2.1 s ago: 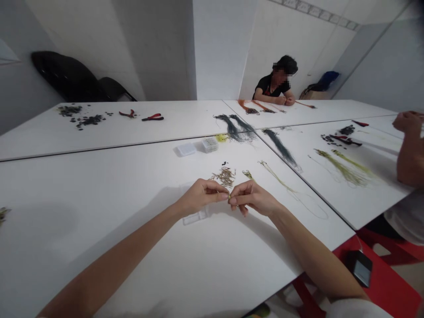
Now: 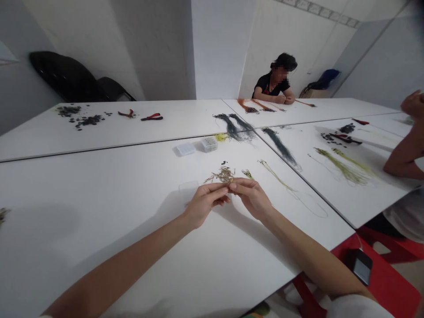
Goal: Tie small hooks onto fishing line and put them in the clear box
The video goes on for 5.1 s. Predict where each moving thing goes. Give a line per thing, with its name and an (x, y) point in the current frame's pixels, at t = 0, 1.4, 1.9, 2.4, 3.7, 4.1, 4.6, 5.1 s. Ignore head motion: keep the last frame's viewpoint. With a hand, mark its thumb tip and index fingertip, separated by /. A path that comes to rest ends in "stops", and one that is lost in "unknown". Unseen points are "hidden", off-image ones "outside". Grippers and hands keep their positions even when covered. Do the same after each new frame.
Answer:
left hand: (229, 189)/(233, 188) (233, 192)/(236, 197) (232, 191)/(234, 196) (233, 191)/(234, 196) (226, 189)/(229, 190) (227, 191)/(227, 193) (226, 190)/(226, 195) (226, 187)/(226, 191)
right hand: (232, 186)/(231, 188) (231, 185)/(231, 187) (232, 185)/(231, 187) (232, 185)/(233, 186) (228, 196)/(228, 196) (228, 192)/(229, 196) (228, 196)/(229, 198) (232, 186)/(233, 189)

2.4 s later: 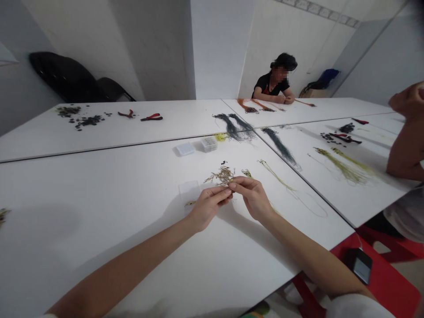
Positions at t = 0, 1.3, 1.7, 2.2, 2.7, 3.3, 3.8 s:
left hand: (233, 191)/(234, 197) (226, 189)/(229, 190) (226, 191)/(227, 193) (225, 190)/(226, 195) (226, 188)/(226, 191) (233, 194)/(230, 203) (231, 194)/(230, 202)
right hand: (232, 185)/(233, 186) (228, 196)/(228, 196) (227, 193)/(229, 196) (227, 197)/(229, 198) (231, 186)/(232, 189) stops

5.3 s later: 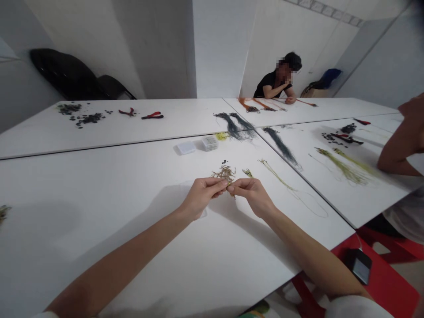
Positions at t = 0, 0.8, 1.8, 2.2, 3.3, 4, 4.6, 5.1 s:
left hand: (230, 183)/(231, 188) (227, 181)/(231, 175) (236, 187)/(237, 194) (235, 187)/(238, 194) (235, 188)/(232, 198) (236, 189)/(235, 199) (234, 185)/(234, 193) (232, 186)/(225, 198)
right hand: (230, 190)/(230, 192) (237, 182)/(237, 186) (235, 181)/(234, 185) (235, 181)/(235, 185) (234, 182)/(234, 187) (236, 183)/(235, 187) (235, 181)/(235, 183) (234, 182)/(233, 183)

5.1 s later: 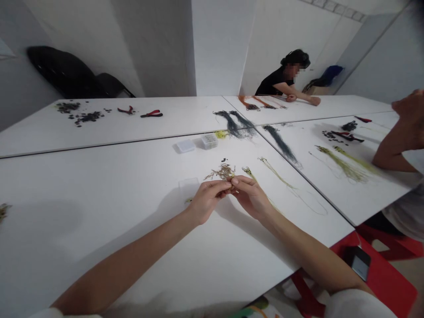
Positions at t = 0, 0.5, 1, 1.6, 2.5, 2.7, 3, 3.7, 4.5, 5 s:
coiled yellow-green fishing line with hook: (233, 184) (233, 182) (223, 189) (219, 203) (219, 218) (217, 217) (214, 207) (211, 201) (203, 213) (194, 206)
left hand: (231, 184)/(224, 196) (227, 180)/(230, 188) (214, 166)/(218, 170) (210, 191)/(217, 186) (220, 223)/(225, 225) (221, 221)/(223, 224) (215, 206)/(216, 210) (208, 201)/(211, 206) (200, 216)/(204, 220) (192, 207)/(193, 215)
right hand: (233, 180)/(232, 182) (237, 177)/(236, 179) (226, 192)/(226, 193) (220, 209)/(220, 203) (222, 226)/(219, 207) (220, 226)/(218, 206) (217, 211)/(214, 189) (215, 203)/(212, 205) (208, 215)/(204, 217) (198, 206)/(196, 210)

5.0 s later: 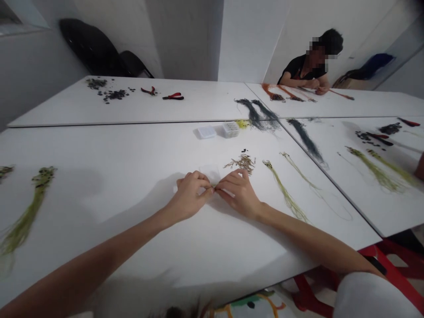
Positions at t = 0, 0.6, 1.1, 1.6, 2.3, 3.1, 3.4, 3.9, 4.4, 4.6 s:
left hand: (213, 189)/(213, 197) (216, 186)/(216, 193) (217, 186)/(214, 194) (215, 187)/(212, 196) (211, 186)/(207, 196) (213, 188)/(208, 189) (206, 184)/(210, 186) (203, 190)/(210, 191) (212, 193)/(215, 193) (213, 194)/(216, 193)
right hand: (219, 189)/(217, 193) (227, 193)/(217, 189) (227, 192)/(216, 190) (220, 187)/(215, 190) stops

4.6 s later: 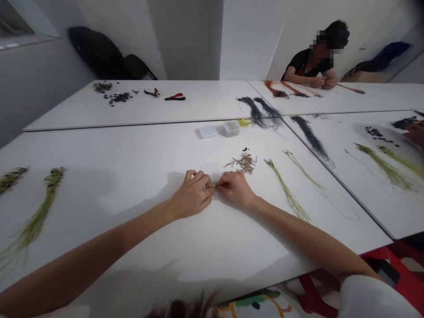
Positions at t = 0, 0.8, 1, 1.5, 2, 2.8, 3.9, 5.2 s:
loose yellow-green fishing line with hook: hidden hidden hidden hidden hidden hidden (288, 192) (356, 183)
left hand: (212, 193)/(215, 192) (212, 194)/(213, 194) (209, 194)/(213, 191) (208, 196)/(215, 189) (201, 174)/(205, 165) (193, 164)/(195, 158) (193, 165)/(195, 158) (309, 251)/(321, 209)
right hand: (220, 187)/(218, 191) (222, 192)/(216, 192) (223, 192)/(216, 189) (223, 189)/(217, 187) (290, 149)/(288, 150) (269, 160)/(270, 160) (269, 160)/(266, 162) (389, 157)/(381, 163)

